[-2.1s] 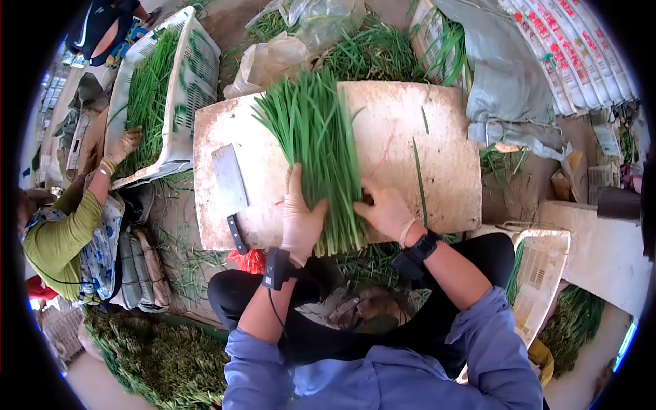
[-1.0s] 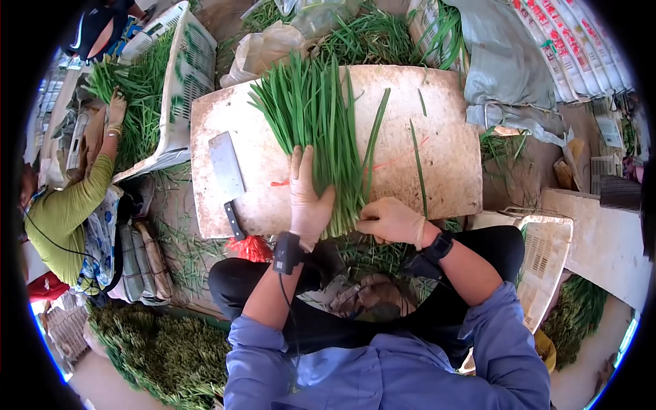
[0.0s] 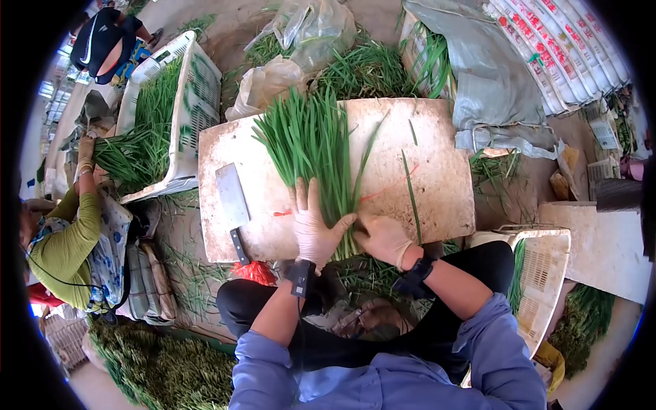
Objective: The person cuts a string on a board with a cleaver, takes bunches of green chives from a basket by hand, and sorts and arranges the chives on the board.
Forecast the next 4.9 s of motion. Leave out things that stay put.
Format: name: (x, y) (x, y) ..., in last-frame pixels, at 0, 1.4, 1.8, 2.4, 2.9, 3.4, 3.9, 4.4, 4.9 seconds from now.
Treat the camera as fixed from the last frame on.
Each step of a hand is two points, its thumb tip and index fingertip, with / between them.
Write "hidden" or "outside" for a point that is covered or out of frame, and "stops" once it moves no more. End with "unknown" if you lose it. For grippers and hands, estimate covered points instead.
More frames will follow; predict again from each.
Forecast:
left hand: (349, 216)/(312, 180) (286, 230)/(286, 222) (319, 226)/(299, 211) (331, 284)/(323, 268) (323, 291)/(320, 281) (336, 298)/(333, 288) (329, 294)/(327, 286) (342, 296)/(340, 287) (330, 294)/(328, 286)
right hand: (357, 231)/(361, 222) (548, 279)/(542, 269) (518, 318)/(514, 317) (507, 271)/(515, 264) (517, 251)/(519, 249) (521, 244)/(530, 242) (526, 247)/(531, 244) (530, 266)/(538, 262) (519, 244)/(526, 240)

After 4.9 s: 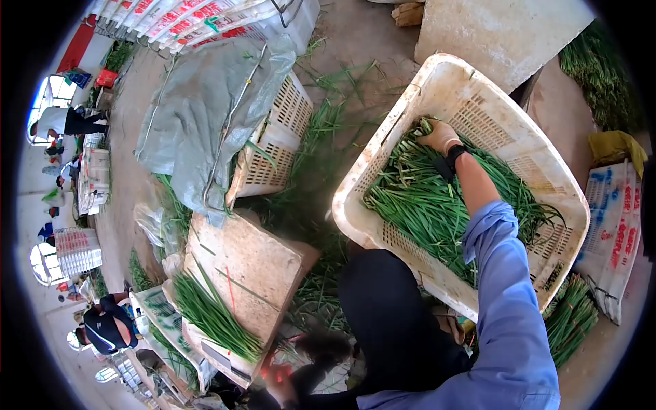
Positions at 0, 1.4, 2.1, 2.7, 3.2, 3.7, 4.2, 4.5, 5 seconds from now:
bunch of green chives: hidden (473, 210) (473, 194) (472, 182) (469, 188) (469, 184) (460, 190) (461, 196) (463, 198)
right hand: (420, 141)/(427, 121) (409, 200)/(409, 201) (421, 169)/(424, 156) (407, 186)/(413, 135) (412, 174)/(407, 161) (404, 182)/(410, 150) (409, 176)/(413, 150) (446, 161)/(452, 124) (396, 200)/(401, 152)

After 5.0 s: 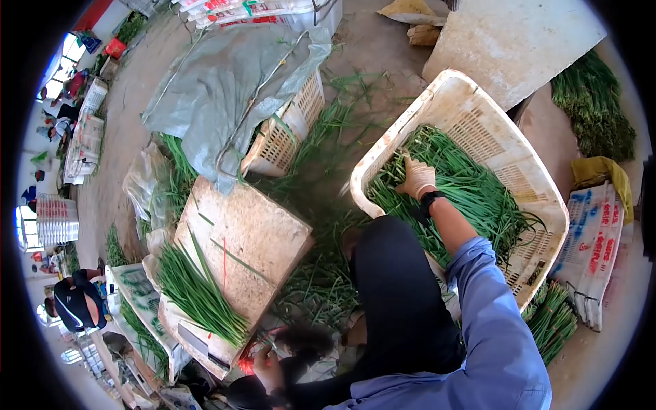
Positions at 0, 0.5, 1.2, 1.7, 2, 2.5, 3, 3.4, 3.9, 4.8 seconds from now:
bunch of green chives: (457, 195) (458, 200) (501, 220) (514, 238) (519, 255) (530, 302) (550, 283) (565, 274) (560, 261) (527, 308)
left hand: (271, 353)/(268, 348) (271, 350)/(269, 345) (267, 358)/(264, 351) (260, 363)/(255, 355) (278, 366)/(272, 356) (451, 276)/(435, 243) (427, 257)/(423, 248) (415, 244)/(407, 241) (437, 244)/(423, 204) (437, 243)/(442, 248)
right hand: (397, 192)/(406, 150) (406, 181)/(401, 150) (506, 200)/(510, 151) (528, 220)/(530, 181) (531, 245)/(535, 199) (533, 318)/(540, 280) (564, 294)/(568, 236) (592, 275)/(594, 213) (587, 265)/(588, 196) (542, 320)/(535, 264)

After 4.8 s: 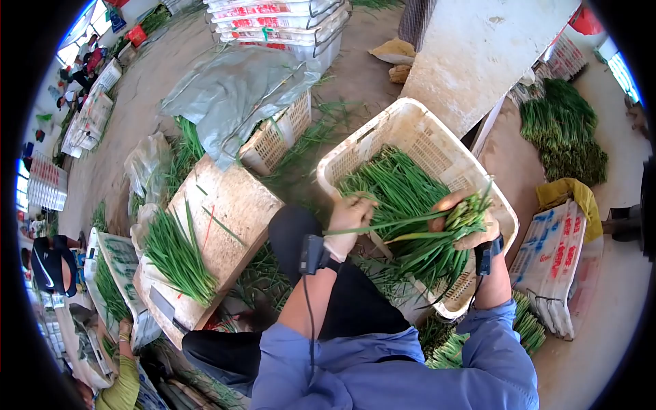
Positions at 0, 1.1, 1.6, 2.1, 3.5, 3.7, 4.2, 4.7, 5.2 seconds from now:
bunch of green chives: (441, 238) (451, 156) (323, 176) (160, 238) (220, 244) (229, 236) (222, 238) (227, 236) (220, 241)
left hand: (370, 199)/(375, 204) (300, 312)/(301, 308) (273, 295)/(272, 295) (191, 305)/(220, 275) (241, 281)/(248, 268) (246, 280)/(252, 268) (241, 272)/(238, 265) (240, 279)/(244, 272) (241, 273)/(241, 266)
right hand: (460, 251)/(439, 200) (489, 121)/(490, 79) (339, 141)/(309, 57) (193, 295)/(183, 305) (254, 267)/(249, 255) (275, 255)/(266, 246) (259, 263)/(258, 237) (267, 255)/(264, 251) (256, 276)/(251, 268)

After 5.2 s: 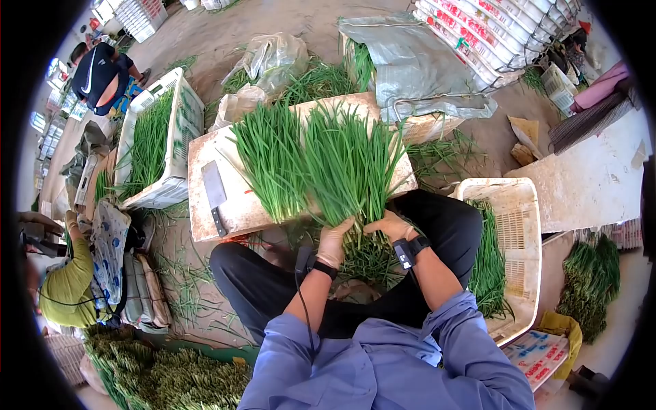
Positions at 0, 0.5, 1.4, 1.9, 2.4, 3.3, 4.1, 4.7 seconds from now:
bunch of green chives: (351, 176) (336, 175) (337, 177) (333, 182) (336, 190) (337, 191) (336, 189) (365, 120)
left hand: (351, 218)/(350, 212) (342, 219)/(350, 215) (343, 222)/(352, 219) (334, 214)/(338, 210) (330, 219)/(340, 214) (335, 225)/(340, 219) (349, 223)/(351, 219) (369, 193)/(359, 158)
right hand: (364, 230)/(360, 220) (410, 177)/(401, 166) (348, 211)/(355, 193) (335, 235)/(342, 209) (365, 203)/(355, 205) (358, 222)/(355, 217) (350, 234)/(345, 224) (363, 182)/(360, 151)

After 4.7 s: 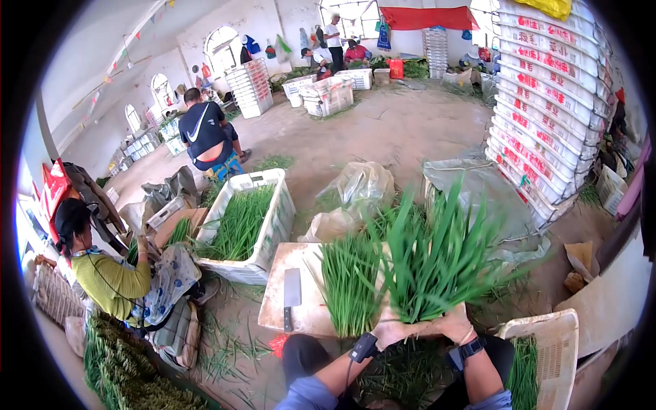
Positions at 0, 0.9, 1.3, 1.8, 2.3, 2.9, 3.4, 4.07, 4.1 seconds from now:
bunch of green chives: (433, 275) (418, 296) (413, 290) (398, 315) (398, 329) (381, 358) (353, 360) stops
left hand: (424, 330)/(423, 302) (413, 331)/(415, 317) (410, 317)/(409, 307) (396, 328)/(396, 322) (403, 355)/(409, 346) (372, 358)/(393, 349) (348, 357)/(367, 336) (340, 357)/(367, 338) (340, 356)/(367, 338)
right hand: (421, 323)/(424, 299) (410, 317)/(415, 302) (408, 316)/(412, 301) (399, 339)/(402, 327) (382, 374)/(390, 345) (383, 371)/(372, 365) (376, 384)/(376, 369) (382, 381)/(380, 381) (383, 381)/(381, 381)

